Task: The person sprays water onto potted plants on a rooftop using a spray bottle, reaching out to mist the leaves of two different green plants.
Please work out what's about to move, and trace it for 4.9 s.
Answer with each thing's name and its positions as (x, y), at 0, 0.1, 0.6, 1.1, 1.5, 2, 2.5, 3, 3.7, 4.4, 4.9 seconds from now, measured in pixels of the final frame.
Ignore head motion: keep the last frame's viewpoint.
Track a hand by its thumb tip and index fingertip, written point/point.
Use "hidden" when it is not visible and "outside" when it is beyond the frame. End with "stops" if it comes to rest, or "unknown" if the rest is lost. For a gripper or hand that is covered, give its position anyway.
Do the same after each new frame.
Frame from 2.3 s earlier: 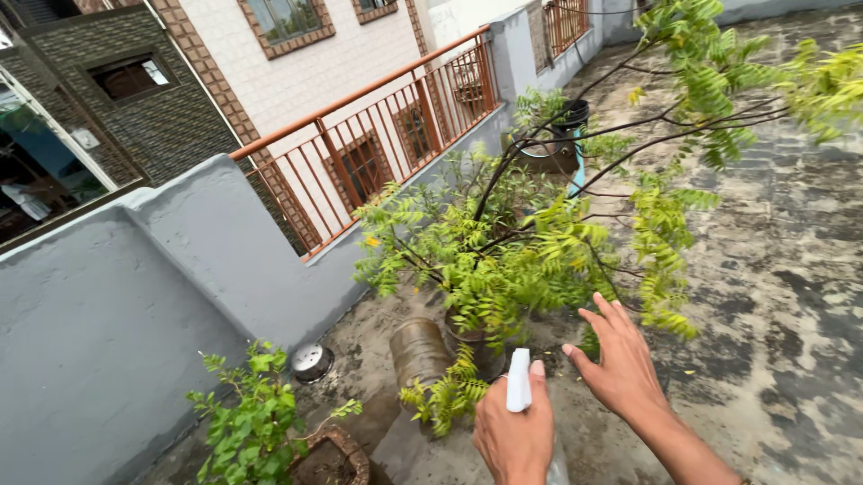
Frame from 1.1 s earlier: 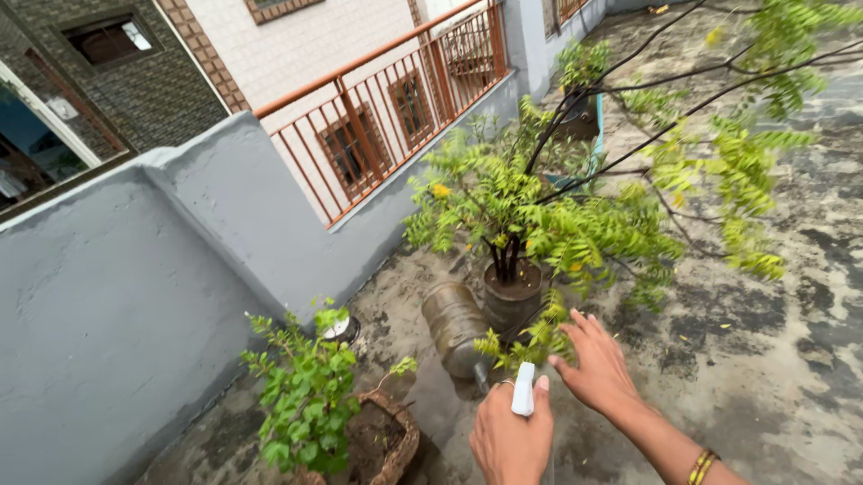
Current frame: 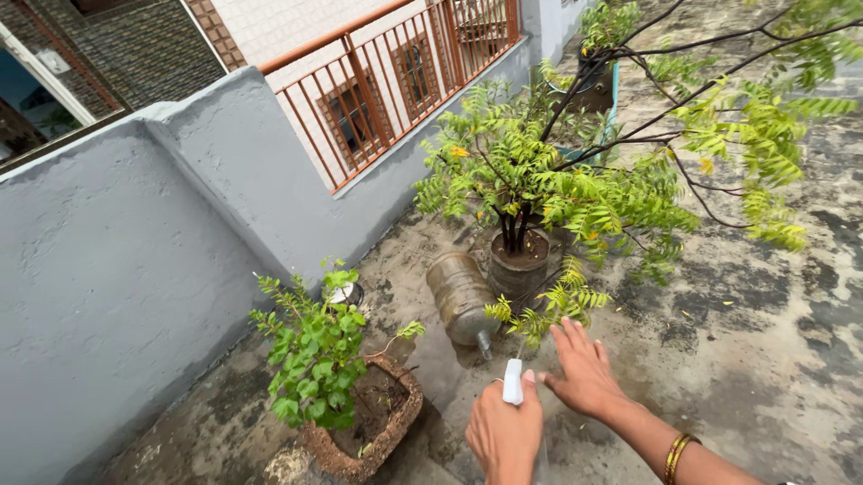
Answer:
clear spray bottle with white nozzle: (514, 391) (508, 393) (502, 394) (512, 381) (619, 256) (798, 221) outside outside outside outside outside
left hand: (530, 375)/(517, 399) (524, 379)/(512, 402) (515, 375)/(503, 397) (527, 358)/(512, 370) (643, 233)/(616, 267) (839, 194)/(799, 218) outside outside outside outside outside
right hand: (544, 380)/(557, 325) (543, 389)/(555, 331) (541, 382)/(557, 329) (540, 346)/(556, 308) (631, 234)/(654, 197) (807, 190)/(814, 154) outside outside outside outside outside

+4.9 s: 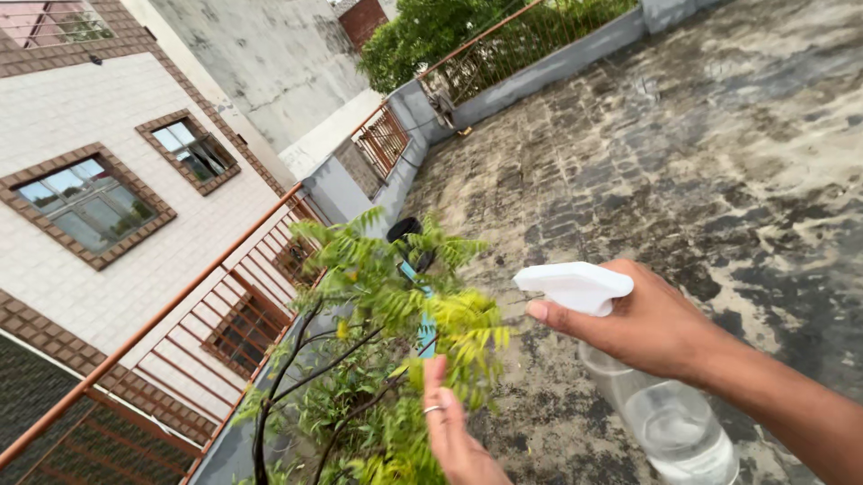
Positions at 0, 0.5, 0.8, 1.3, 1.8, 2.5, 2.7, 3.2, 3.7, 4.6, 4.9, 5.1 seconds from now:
clear spray bottle with white nozzle: (623, 373) (595, 242) (567, 204) (577, 189) (568, 166) (504, 181) (498, 175) (489, 164) (454, 177) (399, 221) stops
left hand: (439, 392)/(434, 360) (450, 258)/(426, 250) (459, 237)/(439, 237) (487, 253)/(476, 268) (495, 237)/(482, 258) (466, 238)/(468, 269) (470, 224)/(471, 251) (478, 190)/(476, 209) (439, 195)/(440, 216) (401, 214)/(401, 230) (398, 211)/(398, 225) (393, 209)/(393, 223)
right hand: (536, 315)/(550, 317) (533, 220)/(543, 230) (522, 192)/(515, 197) (537, 182)/(528, 192) (533, 166)/(530, 177) (477, 187)/(484, 193) (478, 179)/(470, 189) (472, 166)/(467, 177) (440, 181)/(438, 188) (386, 223)/(383, 233) stops

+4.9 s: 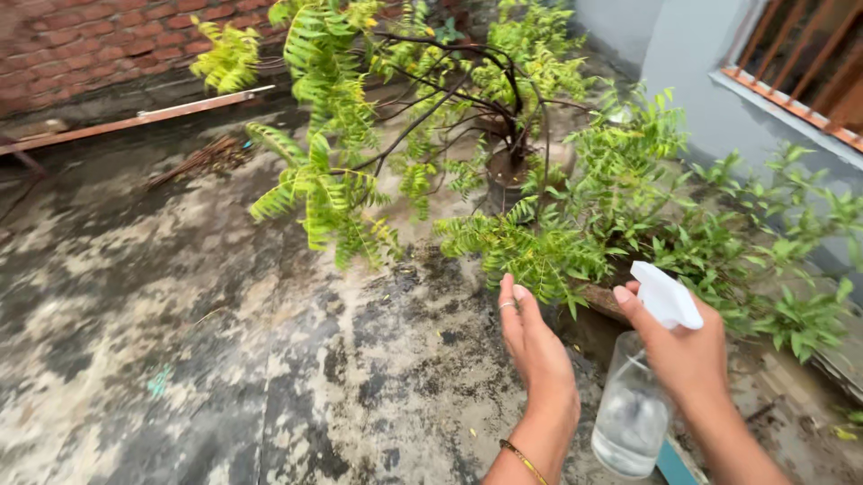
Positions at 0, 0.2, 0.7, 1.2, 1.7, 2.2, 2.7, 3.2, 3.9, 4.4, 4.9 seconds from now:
clear spray bottle with white nozzle: (643, 373) (641, 390) (625, 390) (586, 405) (611, 399) (770, 382) (809, 395) (860, 374) outside outside outside
left hand: (518, 290)/(511, 274) (541, 290)/(529, 273) (505, 290)/(497, 277) (452, 311)/(450, 297) (493, 305)/(471, 289) (636, 319)/(577, 308) (637, 295)/(583, 282) (667, 297)/(611, 280) (813, 188)/(704, 163) (781, 172)/(681, 154) (709, 132)/(636, 113)
right hand: (621, 300)/(632, 291) (621, 315)/(634, 307) (597, 316)/(600, 335) (564, 327)/(583, 347) (600, 321)/(608, 323) (724, 308)/(723, 314) (759, 330)/(743, 315) (818, 298)/(809, 284) outside outside (857, 62)/outside

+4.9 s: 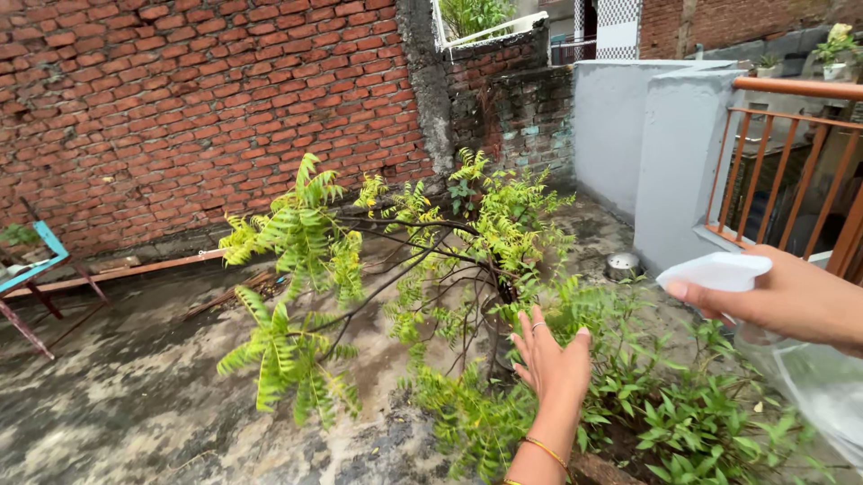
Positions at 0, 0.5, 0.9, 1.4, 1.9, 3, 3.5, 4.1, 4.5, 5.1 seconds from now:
clear spray bottle with white nozzle: (789, 357) (713, 302) (724, 259) (739, 280) (752, 357) outside outside outside outside outside
left hand: (586, 332)/(531, 308) (538, 306)/(497, 293) (568, 284)/(521, 261) (599, 279)/(542, 253) (611, 312)/(556, 280) outside/(706, 445) outside/(656, 456) outside/(618, 457) (676, 479)/(614, 430) (691, 469)/(638, 415)
right hand: (676, 288)/(705, 304) (624, 237)/(658, 259) (635, 205)/(663, 215) (652, 226)/(689, 242) (667, 290)/(668, 288) (776, 448)/(807, 470) (759, 463)/(770, 476) (698, 473)/(695, 462) (693, 449)/(698, 441) (693, 439)/(704, 442)

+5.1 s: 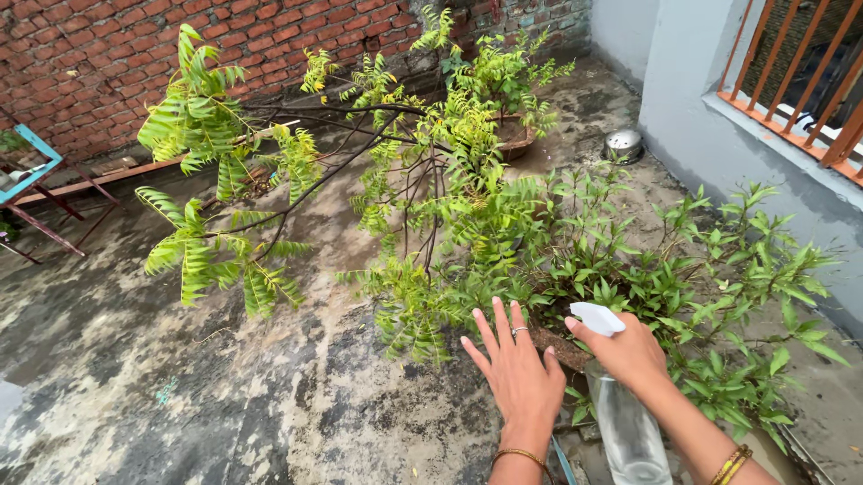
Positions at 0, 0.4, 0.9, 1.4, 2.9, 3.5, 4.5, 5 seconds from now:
clear spray bottle with white nozzle: (616, 401) (626, 411) (651, 419) (650, 421) outside outside outside outside
left hand: (548, 353)/(509, 306) (555, 362)/(514, 313) (577, 381)/(529, 328) (572, 383)/(512, 339) outside/(456, 482) outside outside outside
right hand: (570, 325)/(589, 326) (578, 331)/(595, 330) (611, 339)/(631, 348) (606, 346)/(625, 353) outside outside outside outside

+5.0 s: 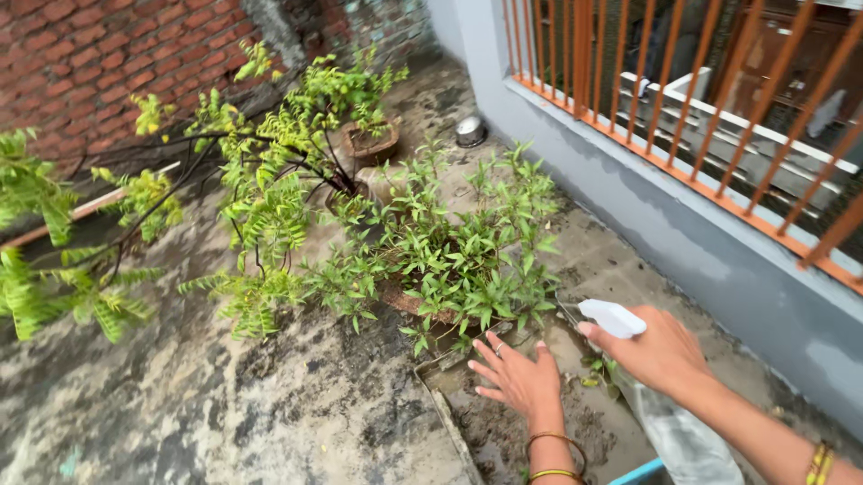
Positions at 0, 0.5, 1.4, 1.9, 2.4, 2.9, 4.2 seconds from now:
clear spray bottle with white nozzle: (657, 404) (697, 314) (805, 190) (755, 142) (679, 127) (636, 119) (624, 116)
left hand: (541, 347)/(486, 335) (602, 290)/(534, 294) (684, 231)/(630, 252) (645, 191)/(597, 207) (597, 151)/(553, 161) (584, 162)/(546, 177) (590, 129)/(549, 139)
right hand: (587, 332)/(602, 327) (635, 268)/(659, 276) (731, 164)/(723, 170) (684, 125)/(687, 135) (612, 104)/(628, 121) (581, 111)/(580, 119) (578, 96)/(577, 102)

